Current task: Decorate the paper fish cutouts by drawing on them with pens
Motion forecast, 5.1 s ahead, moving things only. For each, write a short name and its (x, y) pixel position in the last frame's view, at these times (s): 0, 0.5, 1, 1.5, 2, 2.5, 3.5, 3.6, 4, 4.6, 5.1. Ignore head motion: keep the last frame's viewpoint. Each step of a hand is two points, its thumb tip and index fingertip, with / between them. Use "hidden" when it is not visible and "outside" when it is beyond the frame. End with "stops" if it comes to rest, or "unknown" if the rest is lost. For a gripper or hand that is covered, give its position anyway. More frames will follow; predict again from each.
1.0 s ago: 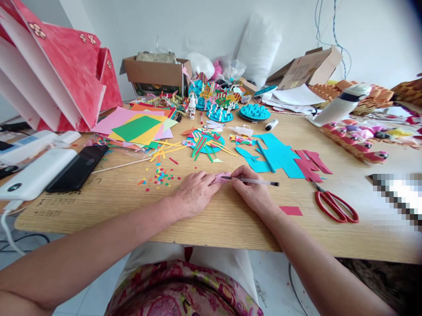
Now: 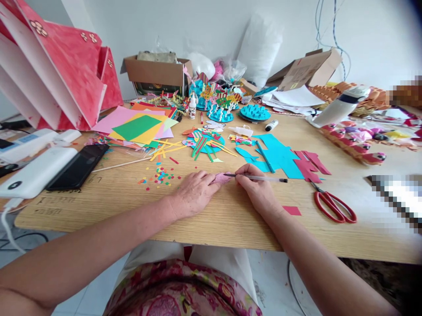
clear pen with black ends: (256, 177) (251, 176) stops

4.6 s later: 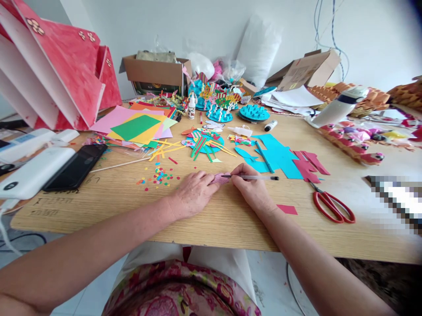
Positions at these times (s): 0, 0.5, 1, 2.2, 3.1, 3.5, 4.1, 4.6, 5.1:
left hand: (213, 190)/(220, 184) (212, 189)/(221, 182) (212, 189)/(222, 182) (213, 190)/(222, 182) (213, 190)/(222, 181) (213, 189)/(223, 182) (214, 189)/(226, 179) stops

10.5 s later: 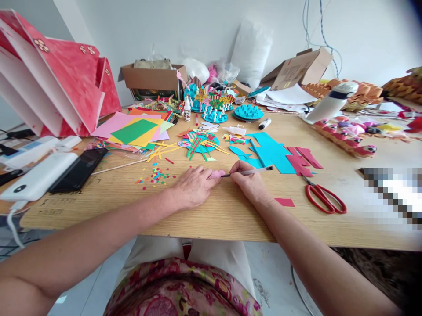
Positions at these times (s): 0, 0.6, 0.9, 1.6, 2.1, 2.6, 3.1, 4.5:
left hand: (210, 184)/(223, 175) (209, 184)/(223, 175) (209, 185)/(223, 176) (210, 185)/(222, 177) (209, 184)/(222, 175) (204, 178)/(211, 183) (205, 179)/(216, 179) (205, 180)/(217, 178)

